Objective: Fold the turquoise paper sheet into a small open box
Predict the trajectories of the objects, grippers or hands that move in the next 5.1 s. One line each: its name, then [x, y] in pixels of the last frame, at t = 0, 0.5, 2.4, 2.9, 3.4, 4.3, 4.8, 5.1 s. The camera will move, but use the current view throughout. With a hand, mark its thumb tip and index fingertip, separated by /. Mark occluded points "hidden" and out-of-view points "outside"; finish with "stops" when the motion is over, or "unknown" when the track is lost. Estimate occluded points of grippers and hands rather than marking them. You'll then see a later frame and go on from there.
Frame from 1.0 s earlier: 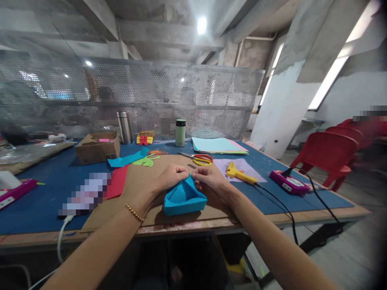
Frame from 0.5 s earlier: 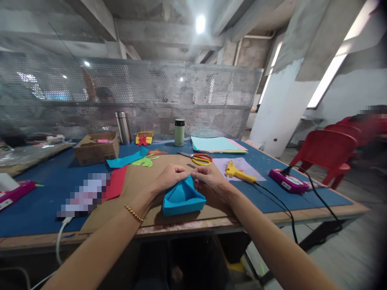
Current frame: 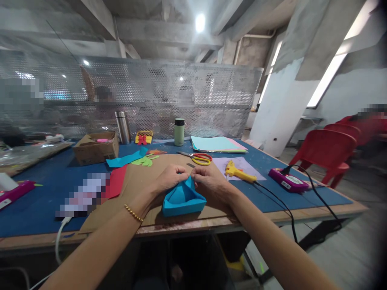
turquoise folded paper box: [183, 199] [184, 198] [185, 200] [185, 199] [191, 199] [191, 183] [191, 184] [189, 201]
left hand: [189, 176]/[186, 182] [189, 176]/[186, 180] [192, 176]/[190, 179] [188, 178]/[188, 179] [194, 172]/[191, 170] [185, 171]/[183, 166] [186, 171]/[184, 164] [192, 167]/[189, 174]
right hand: [189, 178]/[193, 181] [189, 175]/[194, 181] [188, 175]/[196, 181] [187, 173]/[195, 181] [191, 172]/[194, 178] [198, 164]/[200, 169] [198, 163]/[200, 170] [188, 173]/[194, 179]

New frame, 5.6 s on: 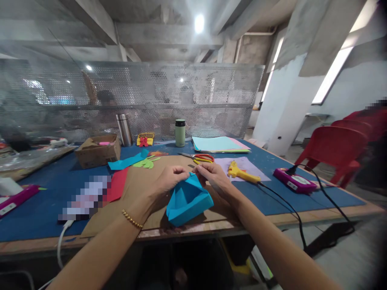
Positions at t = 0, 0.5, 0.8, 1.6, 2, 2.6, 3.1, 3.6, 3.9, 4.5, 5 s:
right hand: [195, 167]/[194, 175] [193, 174]/[192, 175] [192, 175]/[192, 176] [191, 176]/[191, 181] [191, 177]/[189, 181] [193, 173]/[196, 180] [191, 177]/[196, 184] [190, 178]/[196, 184] [190, 179]/[196, 183] [190, 179]/[197, 186] [190, 181]/[194, 184]

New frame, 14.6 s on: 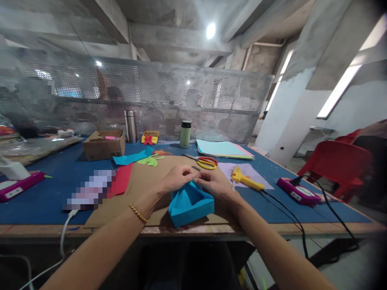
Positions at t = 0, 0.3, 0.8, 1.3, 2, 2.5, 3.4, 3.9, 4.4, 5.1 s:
turquoise folded paper box: [190, 205] [190, 204] [193, 205] [188, 202] [191, 207] [191, 186] [196, 183] [195, 185] [197, 183] [198, 185]
left hand: [195, 176]/[192, 180] [193, 175]/[191, 180] [194, 176]/[191, 180] [190, 177]/[189, 178] [193, 178]/[191, 181] [185, 157]/[182, 166] [186, 172]/[186, 171] [184, 172]/[184, 167] [184, 170]/[184, 165] [187, 172]/[184, 170]
right hand: [191, 179]/[199, 185] [195, 175]/[201, 185] [193, 178]/[202, 183] [196, 177]/[200, 183] [193, 178]/[200, 186] [204, 168]/[206, 174] [203, 169]/[205, 176] stops

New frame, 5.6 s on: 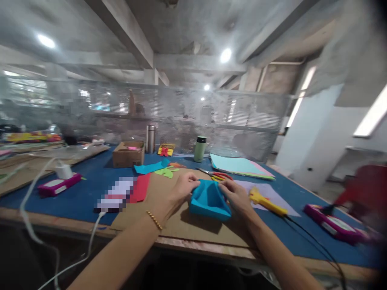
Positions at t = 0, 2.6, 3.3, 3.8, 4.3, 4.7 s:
turquoise folded paper box: [209, 201] [204, 216] [202, 216] [204, 220] stops
left hand: [202, 185]/[200, 183] [209, 192]/[207, 196] [209, 193]/[204, 197] [212, 191]/[207, 197] [208, 192]/[206, 196] [206, 191]/[206, 195]
right hand: [219, 185]/[221, 192] [211, 193]/[215, 200] [210, 195]/[215, 203] stops

